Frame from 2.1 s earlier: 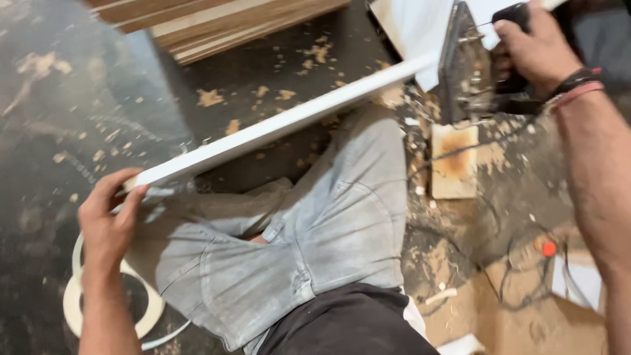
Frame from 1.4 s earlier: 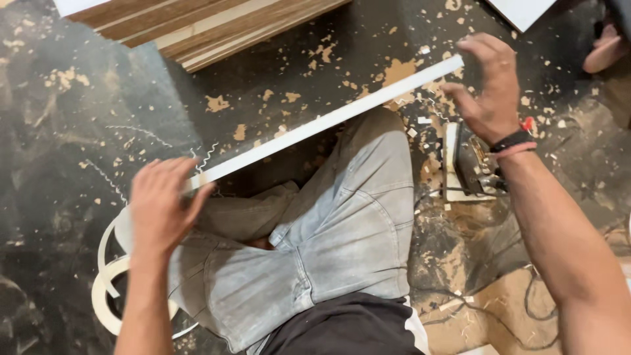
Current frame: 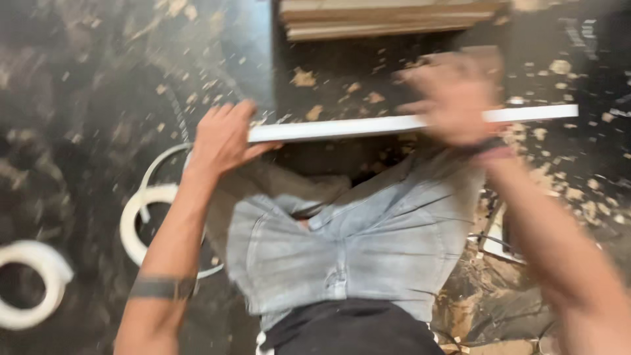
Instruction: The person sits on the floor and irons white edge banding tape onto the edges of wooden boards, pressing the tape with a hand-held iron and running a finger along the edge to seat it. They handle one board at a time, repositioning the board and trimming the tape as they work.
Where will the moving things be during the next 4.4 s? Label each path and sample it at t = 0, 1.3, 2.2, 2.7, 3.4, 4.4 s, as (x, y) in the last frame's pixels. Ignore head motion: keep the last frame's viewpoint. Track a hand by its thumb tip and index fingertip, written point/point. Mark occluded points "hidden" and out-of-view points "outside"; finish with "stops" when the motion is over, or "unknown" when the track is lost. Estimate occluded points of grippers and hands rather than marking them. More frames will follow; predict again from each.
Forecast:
white marble-pattern board: (385, 127) (389, 142) (398, 133) (400, 133) (399, 133) (393, 130)
left hand: (279, 144)/(252, 111) (266, 118)/(260, 109) (271, 116)/(264, 107) (271, 116)/(264, 110) (271, 116)/(266, 111) (264, 115)/(253, 110)
right hand: (412, 106)/(405, 74) (332, 124)/(338, 106) (564, 118)/(558, 120) (527, 138)/(518, 135) (595, 81)/(588, 73) (431, 190)/(434, 184)

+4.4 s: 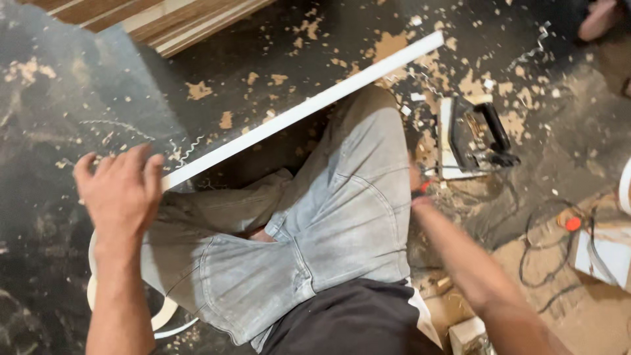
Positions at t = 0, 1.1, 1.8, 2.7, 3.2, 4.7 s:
white marble-pattern board: (301, 112) (268, 124) (282, 116) (280, 124) (282, 115) (224, 140)
flat dark metal trimming blade: hidden (439, 116) (465, 38) (375, 21) (307, 63) (152, 124)
left hand: (161, 155)/(150, 154) (321, 154)/(312, 126) (248, 112)/(276, 97) (464, 19)/(462, 15) (315, 35)/(318, 31) (157, 183)/(119, 178)
right hand: (376, 149)/(378, 140) (442, 114)/(449, 97) (474, 24)/(463, 15) (446, 37)/(423, 31) (370, 98)/(378, 62) (135, 158)/(120, 167)

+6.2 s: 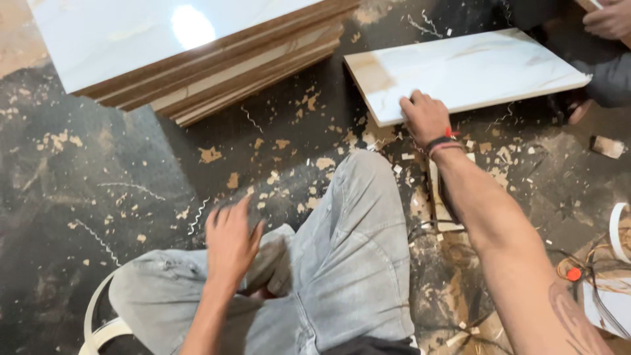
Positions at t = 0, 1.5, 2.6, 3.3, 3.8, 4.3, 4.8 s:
white marble-pattern board: (465, 75) hidden (455, 94) stops
white marble-pattern board: hidden (319, 162) (247, 196) (262, 195) (256, 198) (251, 202) (257, 201)
roll of white edge banding tape: (113, 340) outside outside outside outside (138, 341) (169, 323)
left hand: (263, 223)/(248, 198) (106, 270)/(118, 283) (66, 341)/(69, 326) (167, 253)/(166, 232) (157, 256)/(149, 230) (339, 168)/(342, 155) (340, 171)/(341, 161)
right hand: (406, 113)/(398, 100) (163, 112)/(154, 93) (280, 186)/(260, 174) (323, 177)/(310, 160) (354, 155)/(344, 143) (354, 159)/(346, 145) (451, 130)/(445, 115)

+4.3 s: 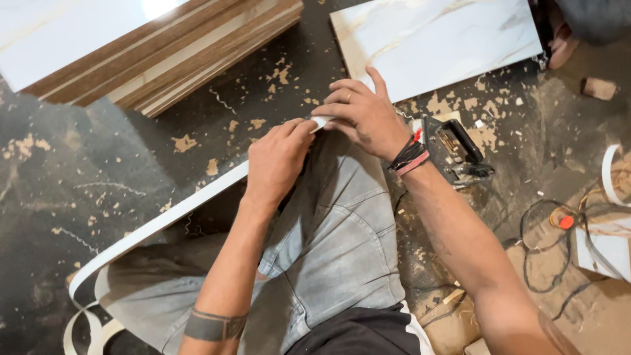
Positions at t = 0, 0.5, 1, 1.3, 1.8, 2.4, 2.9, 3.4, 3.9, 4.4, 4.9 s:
hand-held iron with black handle: (452, 148) (452, 148) (452, 148) (452, 148) (452, 148) (449, 146) (442, 135) (364, 93) (257, 143) (283, 124) (309, 111)
white marble-pattern board: (437, 44) (437, 44) (428, 46) (429, 53) (424, 38) stops
white marble-pattern board: (222, 185) (225, 183) (235, 171) (238, 168) (231, 174) (225, 183) (225, 184) (219, 183) (207, 186) (201, 185) (199, 187)
roll of white edge banding tape: (113, 340) (140, 318) (161, 259) (156, 242) (152, 271) (120, 310) outside outside outside outside outside
left hand: (311, 138)/(312, 124) (312, 141)/(312, 131) (309, 147)/(309, 135) (309, 145)/(310, 134) (310, 142)/(310, 131) (326, 127)/(325, 119) (331, 122)/(329, 118) (332, 116)/(330, 106) (255, 158)/(249, 156) (225, 171)/(211, 165) (227, 169)/(212, 163)
right hand: (328, 127)/(317, 112) (434, 85)/(427, 70) (417, 99)/(413, 77) (416, 102)/(415, 83) (437, 88)/(428, 70) (450, 124)/(455, 131) (461, 95)/(459, 110) (381, 29)/(400, 42) (276, 77)/(306, 75) (305, 61)/(329, 46) (327, 49)/(353, 40)

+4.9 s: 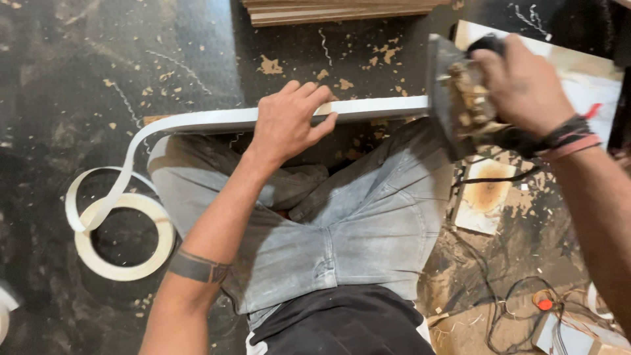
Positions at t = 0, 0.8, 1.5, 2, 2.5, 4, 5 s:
hand-held iron with black handle: (465, 97) (478, 95) (497, 94) (341, 102) (226, 110) (146, 123) (131, 128)
white marble-pattern board: (301, 114) (306, 111) (311, 112) (311, 109) (278, 107) (273, 113) (284, 131)
roll of white edge banding tape: (124, 237) (120, 237) (121, 236) (115, 238) (105, 239) (99, 240) (90, 246)
left hand: (334, 112)/(326, 99) (291, 113)/(282, 103) (300, 111)/(288, 99) (285, 113)/(278, 101) (188, 111)/(170, 98) (153, 104)/(148, 93) (150, 88)/(148, 87)
right hand: (479, 53)/(499, 58) (498, 56)/(513, 58) (521, 54)/(530, 58) (358, 58)/(383, 47) (246, 55)/(278, 38) (152, 59)/(183, 49) (145, 51)/(173, 50)

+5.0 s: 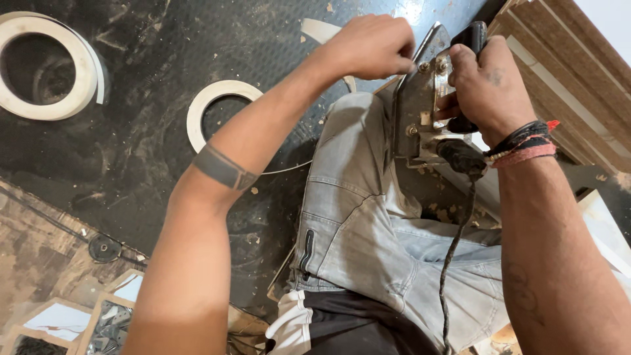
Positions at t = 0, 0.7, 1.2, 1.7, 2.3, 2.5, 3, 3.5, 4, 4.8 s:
hand-held iron with black handle: (434, 99) (439, 98) (546, 190) outside (542, 344) stops
white marble-pattern board: (488, 182) (489, 166) (500, 165) (500, 185) (518, 196) (504, 185) (486, 180) (480, 168) (509, 178) (460, 172)
left hand: (406, 63)/(399, 59) (383, 91)/(402, 70) (393, 92)/(403, 71) (359, 85)/(365, 70) (371, 91)/(380, 73) (384, 96)/(395, 77) (379, 95)/(387, 80) (379, 89)/(382, 75) (384, 89)/(388, 61) (587, 220)/(603, 175)
right hand: (456, 46)/(465, 59) (451, 44)/(467, 58) (553, 158)/(561, 166) outside (562, 308)/(575, 313) (571, 266)/(595, 261) (573, 262)/(578, 251) (581, 202)/(582, 191) (507, 178)/(524, 137) (590, 234)/(580, 216)

